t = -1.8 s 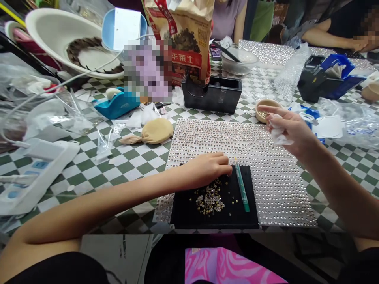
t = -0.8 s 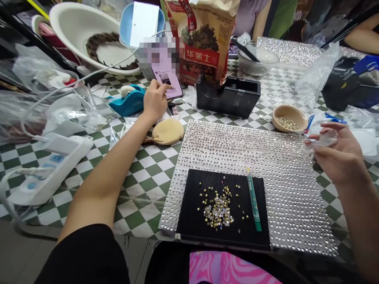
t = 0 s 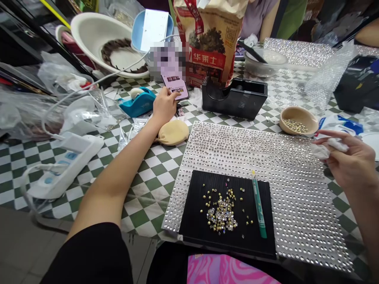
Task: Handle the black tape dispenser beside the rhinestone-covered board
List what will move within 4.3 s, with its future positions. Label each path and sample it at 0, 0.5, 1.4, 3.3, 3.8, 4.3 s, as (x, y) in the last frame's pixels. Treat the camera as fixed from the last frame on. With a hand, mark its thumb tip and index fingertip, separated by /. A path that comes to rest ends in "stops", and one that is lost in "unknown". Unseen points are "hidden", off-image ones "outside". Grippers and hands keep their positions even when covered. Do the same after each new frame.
left hand: (172, 100)/(180, 94) (175, 100)/(182, 98) (173, 88)/(176, 72) (161, 76)/(167, 65) (165, 71)/(169, 70) (151, 61)/(166, 74)
right hand: (317, 147)/(318, 132) (323, 145)/(326, 136) (320, 145)/(327, 127) (319, 142)/(319, 137) (317, 142)/(322, 129) (315, 144)/(319, 138)

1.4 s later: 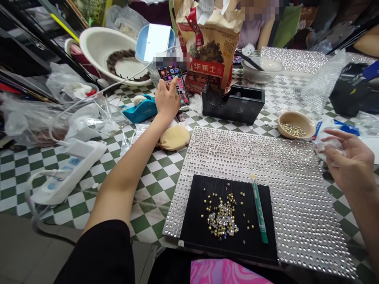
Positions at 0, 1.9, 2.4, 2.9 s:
left hand: (175, 94)/(177, 79) (164, 83)/(169, 73) (167, 79)/(171, 78) (154, 70)/(168, 82)
right hand: (318, 149)/(324, 131) (317, 145)/(317, 141) (315, 145)/(320, 133) (314, 147)/(317, 141)

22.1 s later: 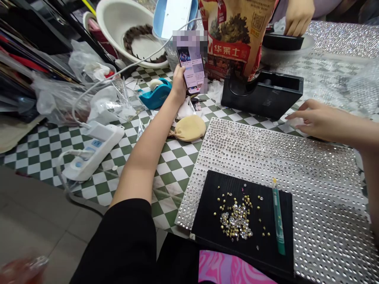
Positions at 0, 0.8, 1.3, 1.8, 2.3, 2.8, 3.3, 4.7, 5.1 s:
crumpled white tissue: (294, 122) (287, 126) stops
left hand: (184, 66)/(187, 65) (184, 67)/(188, 65) (186, 67)/(188, 64) (189, 73)/(189, 64) (186, 71)/(188, 64) (190, 74)/(188, 64) (186, 68)/(188, 62) (184, 65)/(185, 60) (189, 76)/(187, 63)
right hand: (293, 122)/(287, 121) (289, 129)/(283, 125) (286, 129)/(280, 125) (290, 130)/(287, 124) (288, 130)/(286, 125) (288, 129)/(286, 124) (288, 129)/(284, 124) (290, 129)/(288, 126) (290, 129)/(287, 126)

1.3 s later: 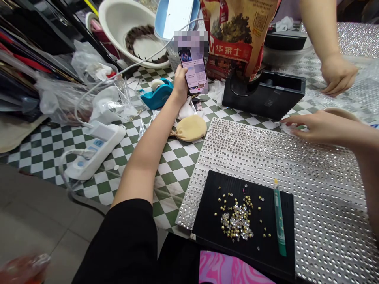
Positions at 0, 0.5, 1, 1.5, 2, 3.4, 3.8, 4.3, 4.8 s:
left hand: (188, 67)/(189, 64) (191, 73)/(190, 64) (187, 71)/(189, 64) (191, 74)/(190, 64) (187, 68)/(189, 62) (186, 65)/(187, 60) (190, 76)/(189, 63) (188, 69)/(187, 62) (186, 65)/(186, 63)
right hand: (288, 130)/(282, 125) (292, 130)/(289, 125) (290, 130)/(288, 125) (290, 130)/(288, 124) (290, 130)/(286, 124) (292, 129)/(289, 126) stops

